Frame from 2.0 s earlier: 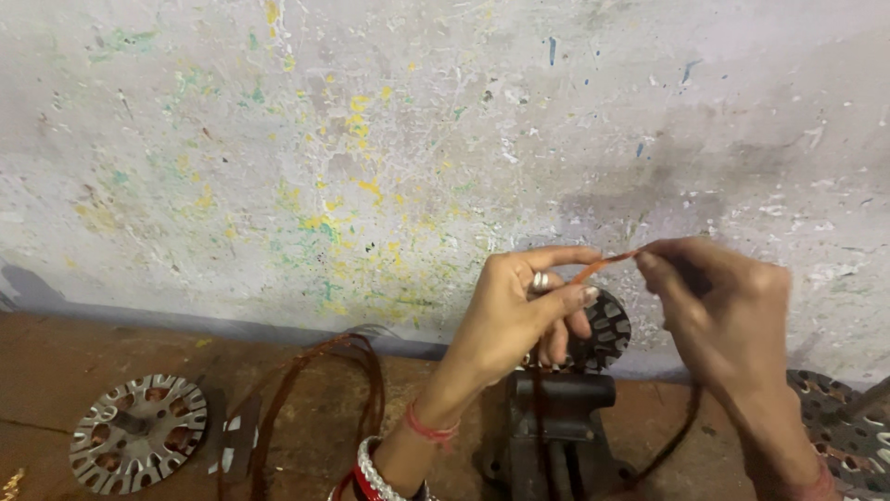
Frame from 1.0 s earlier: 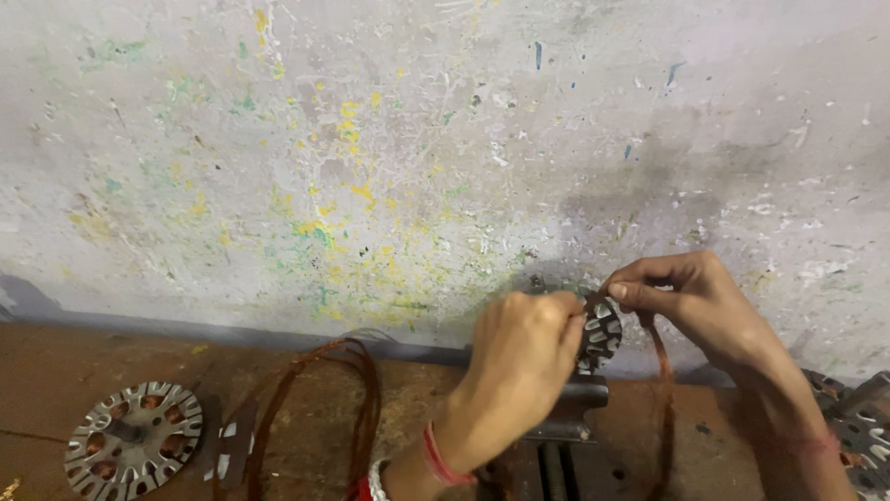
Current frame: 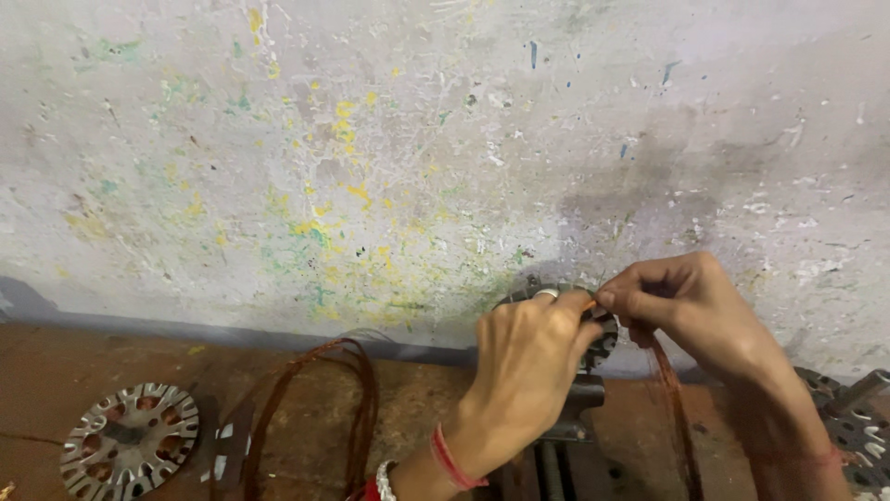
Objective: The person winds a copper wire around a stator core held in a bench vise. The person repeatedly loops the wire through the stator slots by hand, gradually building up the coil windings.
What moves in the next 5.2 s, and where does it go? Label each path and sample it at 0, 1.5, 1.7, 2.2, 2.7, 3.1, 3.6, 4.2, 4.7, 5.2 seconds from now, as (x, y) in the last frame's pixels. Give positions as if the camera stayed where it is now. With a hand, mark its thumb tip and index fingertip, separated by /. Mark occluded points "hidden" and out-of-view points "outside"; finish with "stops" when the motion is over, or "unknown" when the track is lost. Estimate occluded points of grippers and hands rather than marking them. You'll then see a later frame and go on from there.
copper wire coil: (645, 334) (636, 324) (633, 324) (628, 325) (624, 328) (625, 327) (626, 328) (634, 328) (637, 332) (631, 341)
left hand: (598, 325)/(581, 306) (580, 324)/(577, 333) (582, 324)/(578, 334) (579, 321)/(575, 329) (583, 321)/(580, 314) (585, 320)/(579, 321) (586, 322)/(580, 332) (585, 326)/(582, 325) (581, 327)/(579, 334) (574, 326)/(575, 331)
right hand: (605, 294)/(602, 308) (600, 284)/(590, 286) (598, 282)/(588, 284) (597, 287)/(588, 286) (592, 287)/(579, 289) (594, 282)/(585, 289) (593, 283)/(585, 288) (597, 283)/(588, 289) (592, 278)/(587, 289) (578, 281)/(579, 296)

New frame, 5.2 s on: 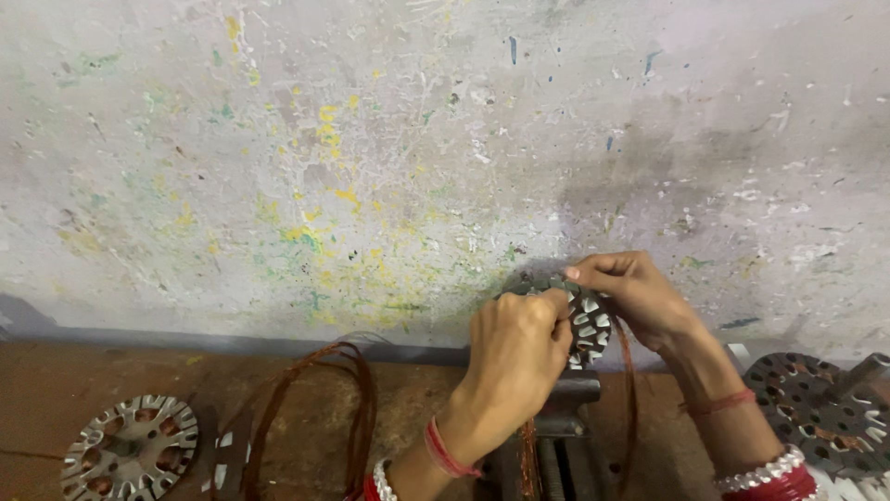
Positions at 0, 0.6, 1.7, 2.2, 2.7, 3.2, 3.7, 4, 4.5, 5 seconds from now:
copper wire coil: (622, 334) (626, 349) (538, 352) (534, 357) (531, 358) (520, 358) (514, 356) (485, 349) stops
left hand: (563, 321)/(564, 325) (557, 329)/(562, 332) (655, 410)/(620, 355) (660, 385)/(653, 362) (615, 335)/(663, 345) (618, 340)/(651, 351) (633, 346)/(664, 354) (608, 351)/(598, 359) (601, 355)/(602, 304) (576, 374)/(593, 343)
right hand: (569, 275)/(571, 291) (571, 286)/(560, 293) (576, 278)/(577, 295) (577, 276)/(575, 290) (579, 276)/(579, 291) (577, 279)/(577, 296) (582, 277)/(587, 291) stops

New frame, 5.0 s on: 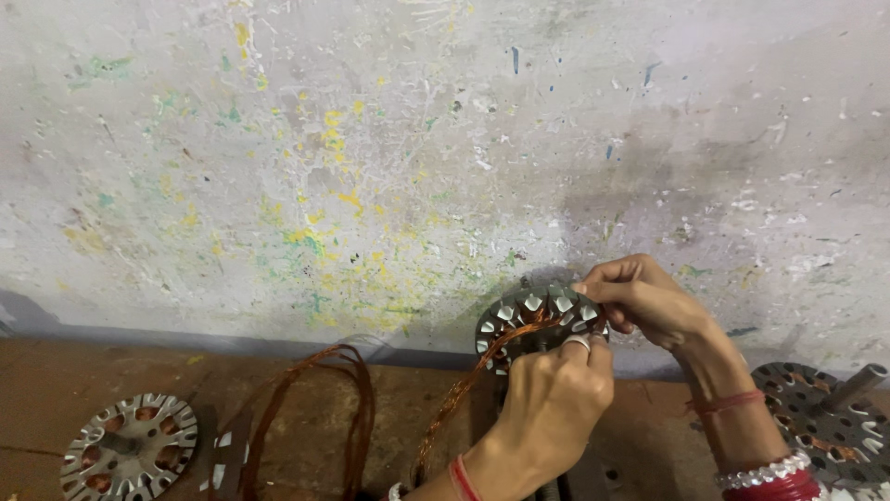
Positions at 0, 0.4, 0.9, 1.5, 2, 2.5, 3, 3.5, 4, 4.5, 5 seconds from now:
copper wire coil: (487, 356) (486, 356) (484, 359) (483, 360) (484, 360) (484, 362) stops
left hand: (573, 380)/(590, 350) (576, 358)/(603, 319) (576, 364)/(584, 359) (573, 363)/(585, 330) (572, 369)/(578, 357) (574, 364)/(577, 349) (560, 360)/(572, 343) (567, 349)/(579, 334) (563, 364)/(577, 338) (564, 358)/(580, 330) (564, 357)/(576, 339)
right hand: (580, 291)/(586, 305) (581, 291)/(586, 303) (578, 289)/(587, 304) (594, 295)/(581, 291) (590, 293)/(579, 281) (591, 296)/(580, 284) (591, 296)/(581, 284) (596, 288)/(585, 281) (600, 302)/(586, 277) (596, 304)/(580, 279) (589, 294)/(579, 278)

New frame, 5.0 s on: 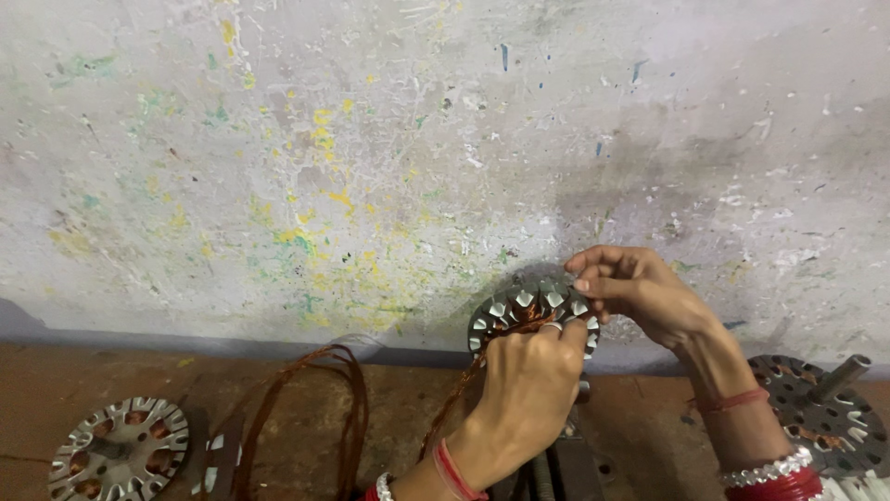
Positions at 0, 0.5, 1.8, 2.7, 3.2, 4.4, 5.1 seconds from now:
copper wire coil: (476, 367) (471, 371) (475, 384) (570, 323) (486, 363) (492, 368) (501, 372)
left hand: (557, 355)/(569, 336) (566, 346)/(567, 338) (563, 347)/(573, 333) (592, 342)/(567, 324) (558, 261)/(565, 261) (579, 293)/(591, 294) (580, 298)/(589, 304)
right hand: (581, 292)/(570, 276) (587, 329)/(561, 270) (572, 285)/(561, 276) (584, 305)/(564, 274) (598, 283)/(601, 299) (579, 360)/(584, 336) (566, 343)/(591, 323)

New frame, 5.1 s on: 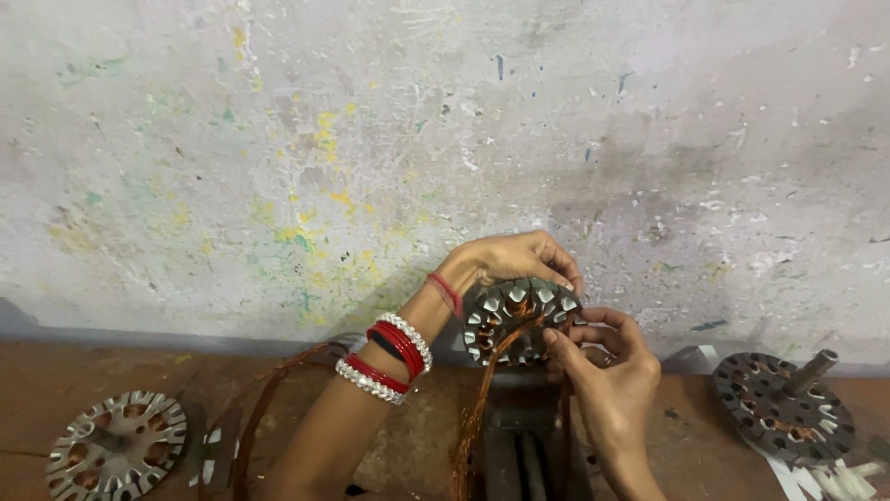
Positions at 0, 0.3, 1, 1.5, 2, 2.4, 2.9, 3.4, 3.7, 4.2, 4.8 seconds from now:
copper wire coil: (492, 362) (489, 369) (503, 369) (506, 368) (506, 367) (505, 368) (507, 373) (505, 374) (503, 369) (491, 368) (496, 365)
left hand: (566, 292)/(575, 297) (566, 289)/(576, 288) (552, 291)/(562, 287) (553, 291)/(562, 287) (548, 287)/(557, 281) (539, 267)/(543, 263) (522, 239)/(521, 204) (548, 319)/(548, 230) (550, 326)/(547, 239) (546, 321)/(543, 267) (547, 317)/(544, 280)
right hand: (554, 333)/(577, 314) (572, 331)/(575, 315) (557, 347)/(570, 317) (557, 355)/(555, 349) (559, 358)/(557, 356) (560, 359)/(555, 356) (561, 360)/(556, 358) (560, 361)/(556, 362) (557, 365)/(554, 362) (558, 366)/(551, 365) (549, 345)/(539, 354)

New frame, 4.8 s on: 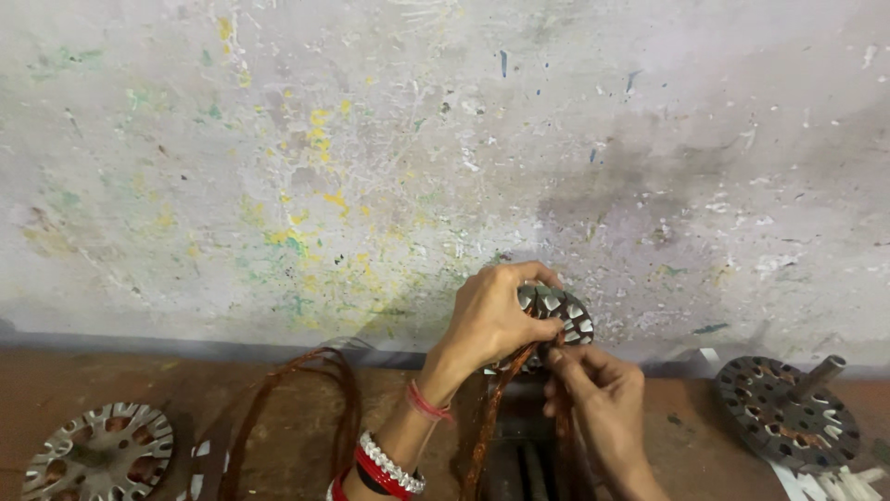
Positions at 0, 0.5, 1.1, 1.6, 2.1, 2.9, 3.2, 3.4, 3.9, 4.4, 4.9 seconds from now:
left hand: (559, 327)/(555, 288) (558, 326)/(555, 288) (555, 328)/(554, 293) (557, 314)/(551, 267) (551, 311)/(549, 297) (542, 309)/(544, 305) stops
right hand: (559, 356)/(549, 365) (606, 337)/(602, 330) (594, 347)/(584, 329) (608, 342)/(602, 340) (588, 366)/(590, 342) (529, 411)/(555, 360) (566, 393)/(550, 358) (581, 344)/(552, 346) (563, 356)/(544, 360) stops

